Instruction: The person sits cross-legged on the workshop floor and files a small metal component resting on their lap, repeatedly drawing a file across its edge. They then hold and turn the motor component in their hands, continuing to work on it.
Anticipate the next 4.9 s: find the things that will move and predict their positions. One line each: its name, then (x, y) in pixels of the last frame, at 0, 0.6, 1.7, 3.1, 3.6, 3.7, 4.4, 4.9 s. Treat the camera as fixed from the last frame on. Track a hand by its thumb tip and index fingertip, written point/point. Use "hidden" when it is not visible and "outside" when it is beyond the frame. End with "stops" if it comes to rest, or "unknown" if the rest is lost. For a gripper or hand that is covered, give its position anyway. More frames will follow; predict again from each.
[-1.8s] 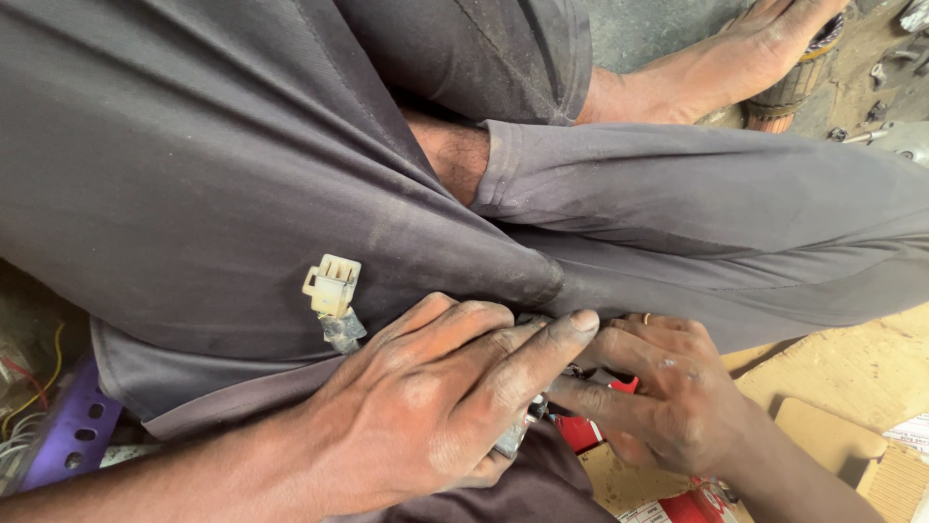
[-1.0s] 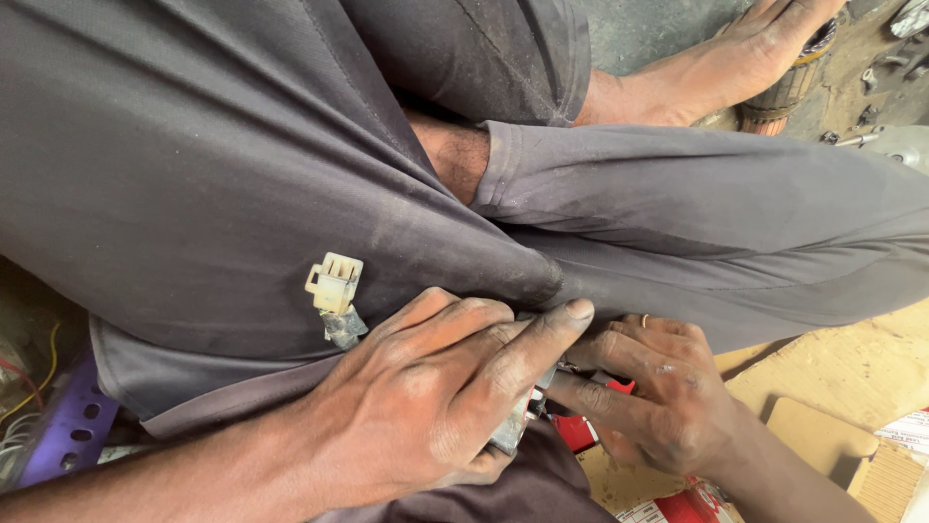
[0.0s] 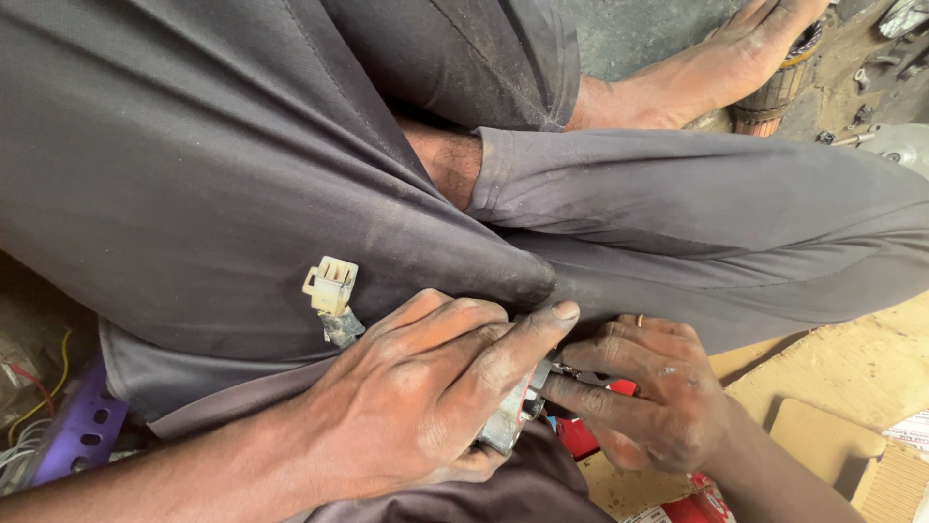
small metal motor component with cable and white connector: (521, 398) (519, 398) (522, 396) (468, 394) (464, 337) (461, 328) hidden hidden
left hand: (492, 437)/(561, 307) (490, 442)/(561, 307) (493, 456)/(555, 295) (497, 390)/(502, 361) outside outside outside outside
right hand: (590, 417)/(551, 391) (597, 424)/(554, 392) (598, 398)/(550, 380) (479, 375)/(486, 357) (468, 342)/(486, 323) (467, 326)/(486, 311) (464, 277)/(468, 265) (503, 200)/(502, 192)

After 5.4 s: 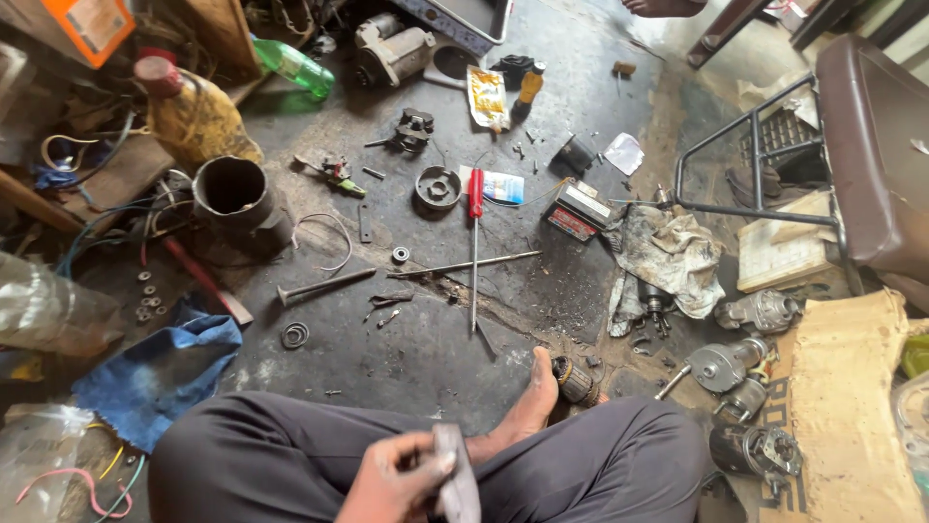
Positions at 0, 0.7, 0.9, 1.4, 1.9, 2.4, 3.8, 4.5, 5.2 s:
folded gray piece of sandpaper: (456, 475) outside outside outside outside outside outside outside outside
left hand: (446, 466)/(451, 457) outside outside outside outside outside outside outside outside
right hand: (494, 462)/(493, 458) outside outside outside outside outside outside outside outside

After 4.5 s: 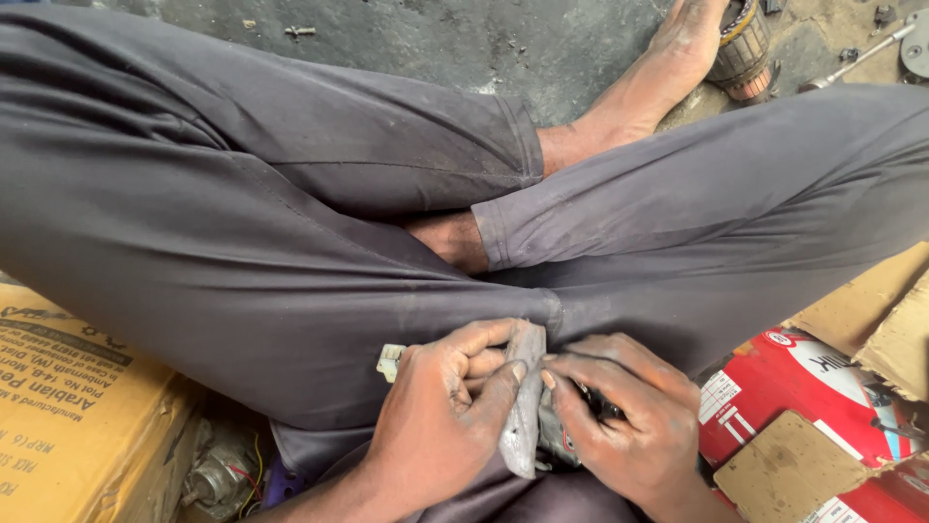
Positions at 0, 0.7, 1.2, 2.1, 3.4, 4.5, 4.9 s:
small metal motor component with cable and white connector: (556, 433) (557, 427) (575, 423) (614, 391) (590, 395) stops
folded gray piece of sandpaper: (523, 397) (523, 385) (519, 351) (531, 293) (565, 332) (556, 335) (558, 334)
left hand: (515, 373)/(521, 330) (508, 358)/(534, 322) (507, 314)/(528, 300) (527, 264)/(541, 253) (572, 304)/(589, 298) (558, 306)/(580, 296) (566, 301)/(583, 291)
right hand: (555, 374)/(557, 357) (554, 360)/(557, 345) (588, 370)/(592, 367) (628, 349)/(632, 341) (599, 333)/(605, 319) stops

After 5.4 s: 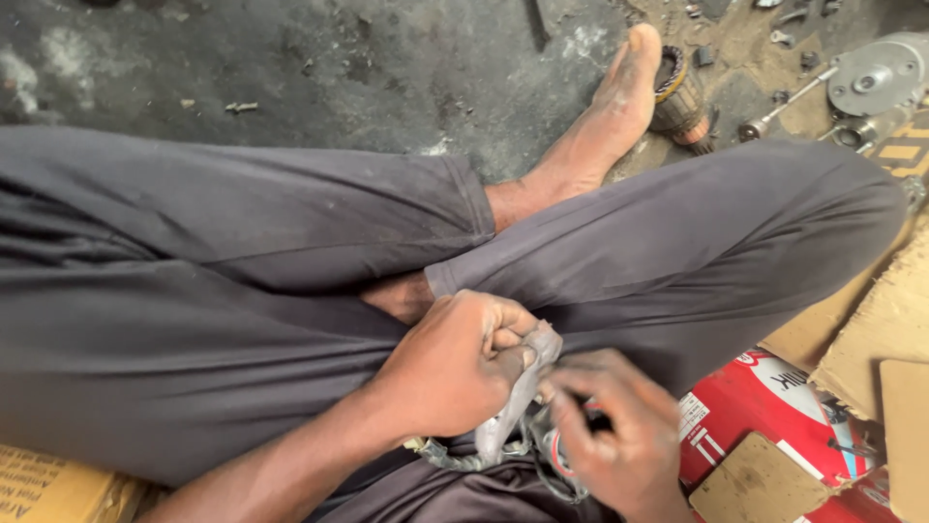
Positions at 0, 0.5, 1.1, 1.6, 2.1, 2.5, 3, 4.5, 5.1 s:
small metal motor component with cable and white connector: (552, 447) (545, 449) (545, 454) (542, 447) (551, 444) (543, 447) (551, 443) (558, 461) (569, 457)
left hand: (517, 360)/(534, 357) (525, 356)/(547, 348) (515, 355)/(538, 345) (513, 352)/(540, 342) (520, 347)/(537, 332) (522, 349)/(538, 345) (509, 347)/(528, 343) (518, 357)/(542, 347) (524, 365)/(550, 343)
right hand: (552, 384)/(555, 373) (556, 377)/(561, 370) (549, 392)/(549, 383) (557, 378)/(563, 372) (560, 372)/(568, 367) (555, 372)/(562, 365) (555, 374)/(563, 369) (560, 413)/(578, 390) (592, 407)/(596, 391)

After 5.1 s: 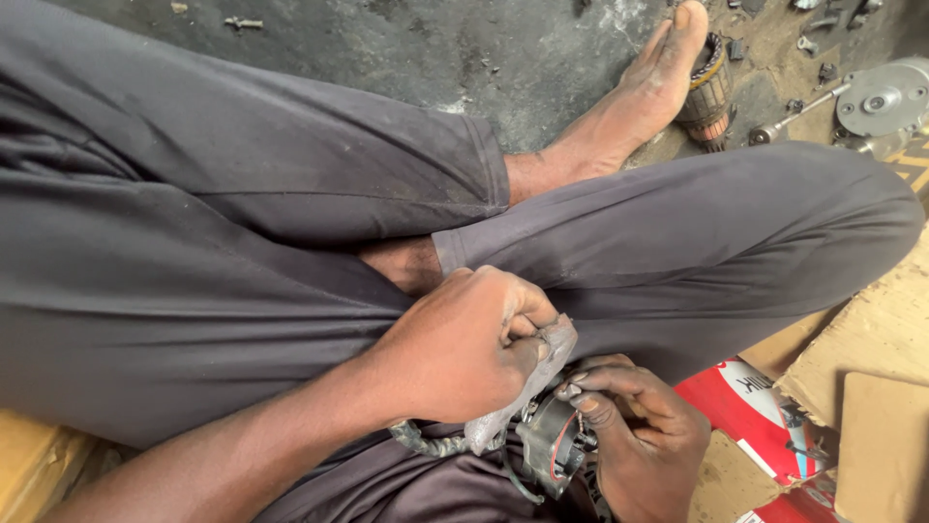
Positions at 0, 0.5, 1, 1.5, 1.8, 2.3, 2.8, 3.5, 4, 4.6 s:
small metal motor component with cable and white connector: (550, 442) (541, 444) (541, 438) (550, 440) (549, 444) (544, 440) (541, 444) (540, 444) (533, 445) (531, 442)
left hand: (523, 347)/(549, 327) (525, 345)/(548, 336) (523, 341)/(548, 330) (519, 344)/(545, 328) (525, 361)/(555, 352) (529, 370)/(556, 335) (532, 376)/(548, 368) (527, 369)/(553, 303) (524, 381)/(564, 285) (519, 384)/(556, 280)
right hand: (578, 394)/(584, 379) (560, 372)/(574, 366) (560, 367)/(569, 356) (563, 381)/(572, 362) (567, 386)/(581, 371) (563, 379)/(573, 367) (565, 376)/(599, 380) (558, 370)/(601, 399) (548, 380)/(587, 413) (550, 371)/(583, 415)

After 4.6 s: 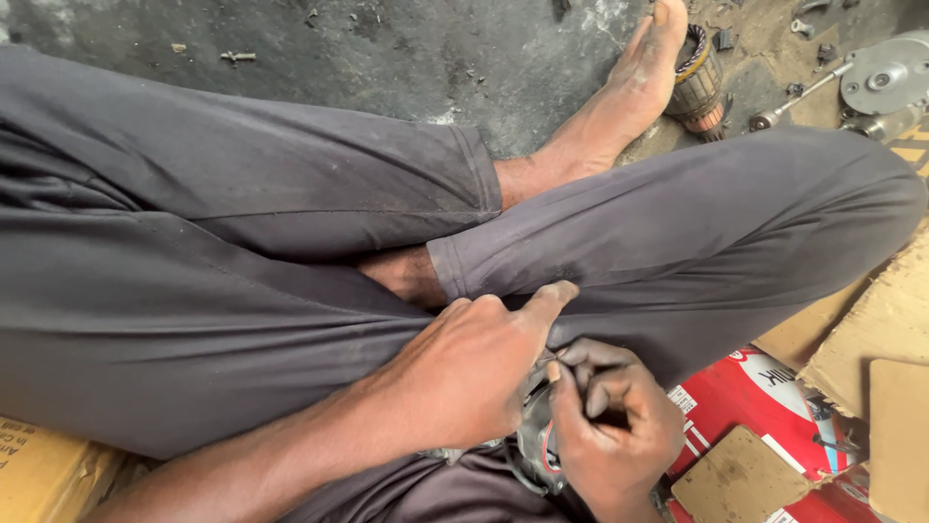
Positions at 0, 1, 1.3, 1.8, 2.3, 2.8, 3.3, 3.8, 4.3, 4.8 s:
small metal motor component with cable and white connector: (540, 443) (535, 442) (530, 447) (528, 447) (531, 445) (524, 453) (528, 447) (530, 444) (539, 444) (542, 444)
folded gray piece of sandpaper: (536, 378) (532, 378) (530, 382) (533, 377) (539, 371) (535, 362) (535, 356) (534, 354) (528, 374) (531, 342)
left hand: (523, 385)/(555, 280) (510, 388)/(554, 276) (501, 384)/(554, 278) (500, 380)/(553, 267) (521, 363)/(568, 247) (508, 363)/(565, 237) (516, 371)/(592, 236) (518, 345)/(608, 209) (516, 361)/(576, 212) (524, 307)/(541, 165)
right hand: (557, 371)/(591, 414) (550, 370)/(583, 411) (553, 371)/(581, 416) (551, 369)/(585, 421) (553, 380)/(592, 432) (542, 376)/(576, 425) (550, 367)/(585, 414) (550, 369)/(586, 412) (551, 373)/(589, 417) (557, 378)/(607, 429)

